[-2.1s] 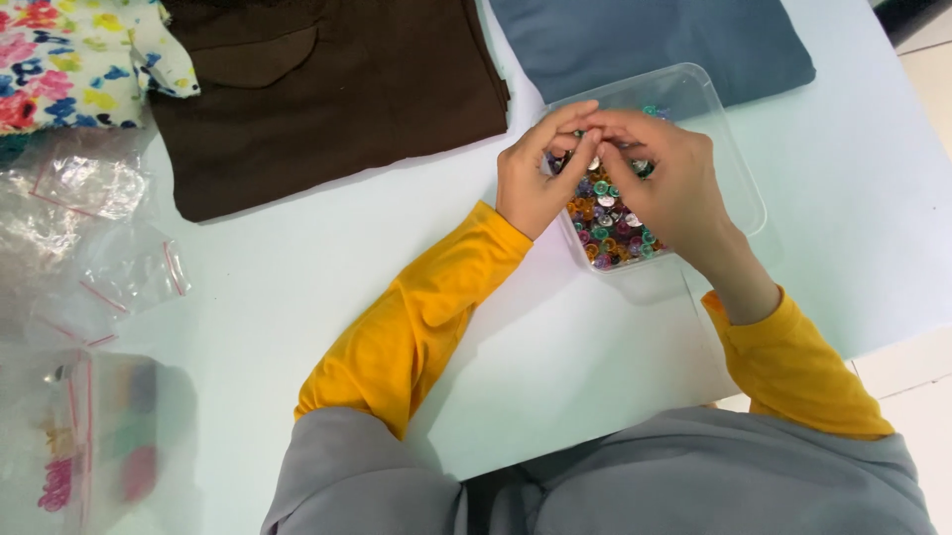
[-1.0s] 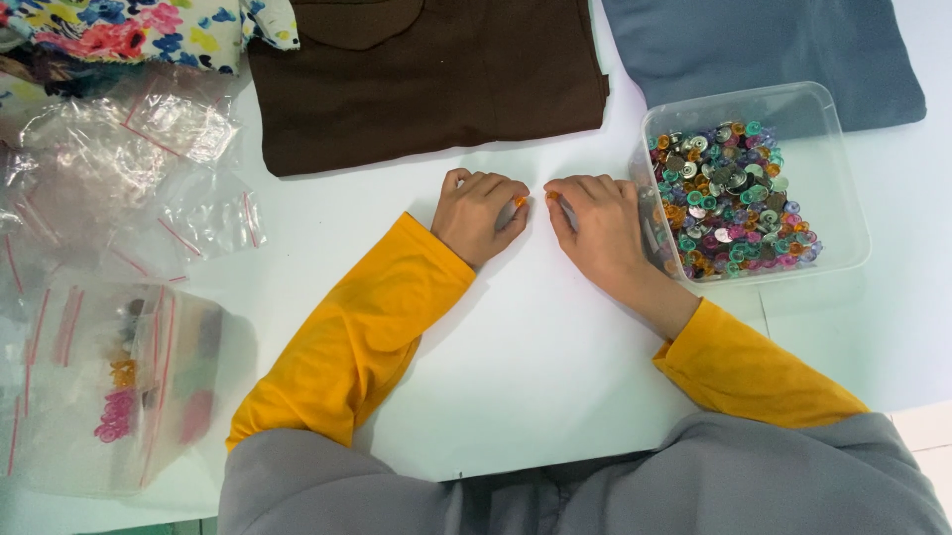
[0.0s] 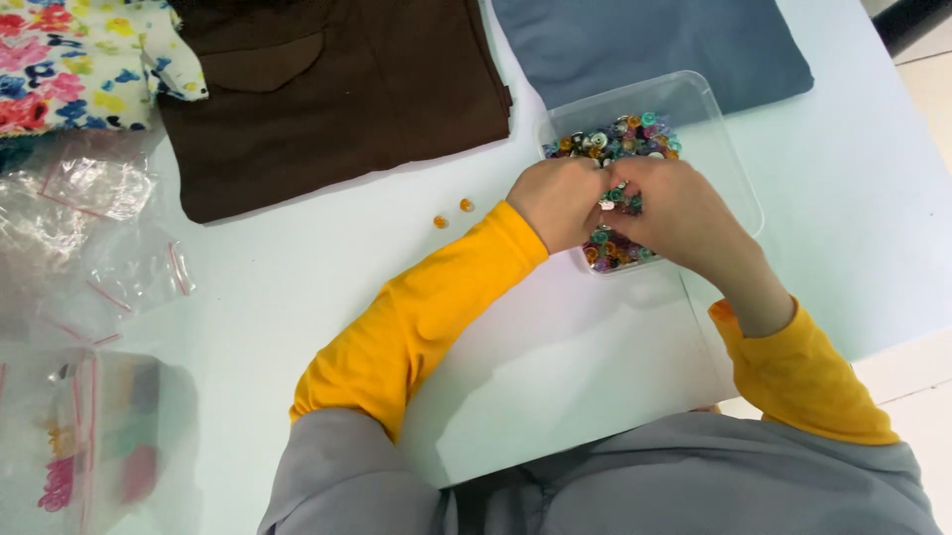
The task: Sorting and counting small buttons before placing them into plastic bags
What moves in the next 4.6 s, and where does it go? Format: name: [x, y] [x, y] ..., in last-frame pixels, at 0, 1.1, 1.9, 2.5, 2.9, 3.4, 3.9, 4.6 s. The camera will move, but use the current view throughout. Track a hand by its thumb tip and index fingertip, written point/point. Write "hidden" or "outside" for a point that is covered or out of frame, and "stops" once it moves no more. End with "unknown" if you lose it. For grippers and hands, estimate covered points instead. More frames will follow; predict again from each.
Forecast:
small orange button: hidden [598, 161] [458, 205] [360, 235] [369, 244] stops
small orange button: hidden [651, 152] [558, 171] [409, 237] stops
left hand: [595, 210]/[596, 192] [603, 174]/[607, 158] [515, 161]/[541, 133] [354, 248]/[352, 222] [365, 252]/[363, 238] [368, 254]/[359, 229] [541, 191]/[557, 173] [613, 202]/[613, 161]
right hand: [604, 222]/[610, 189] [657, 164]/[653, 144] [555, 189]/[550, 164] [409, 246]/[400, 237] [403, 250]/[395, 238] [404, 246]/[390, 223] [583, 226]/[577, 183] [620, 227]/[631, 156]

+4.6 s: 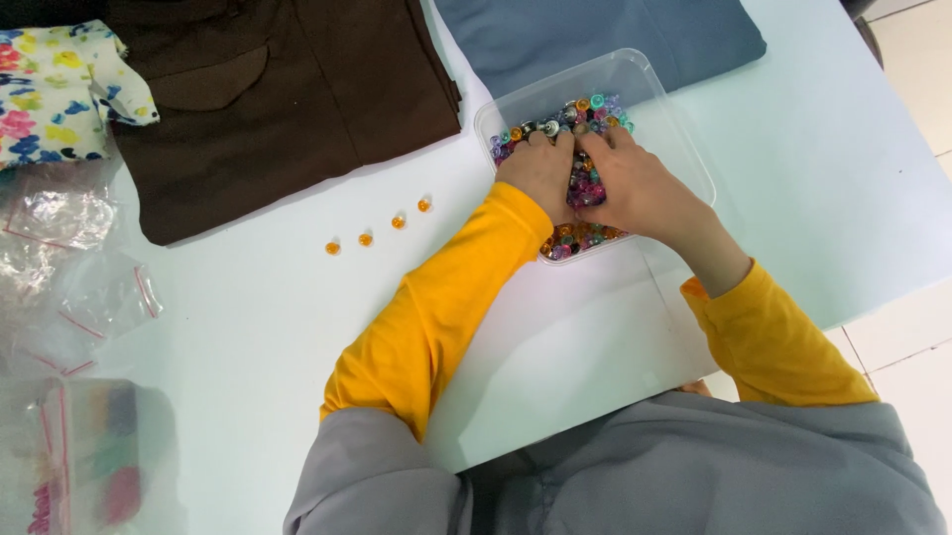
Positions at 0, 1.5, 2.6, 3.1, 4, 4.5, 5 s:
small orange button: hidden hidden [461, 189] [352, 279] hidden hidden hidden
small orange button: hidden hidden [533, 165] [415, 244] [431, 225] [429, 216] [439, 223]
left hand: [567, 192]/[562, 150] [559, 168]/[571, 159] [464, 197]/[470, 184] [357, 283]/[361, 272] [394, 241]/[389, 214] [397, 237]/[398, 215] [400, 238]/[396, 203]
right hand: [571, 217]/[576, 144] [600, 171]/[588, 152] [530, 189]/[525, 171] [417, 258]/[397, 250] [421, 234]/[419, 207] [421, 225]/[415, 214] [408, 247]/[395, 218]

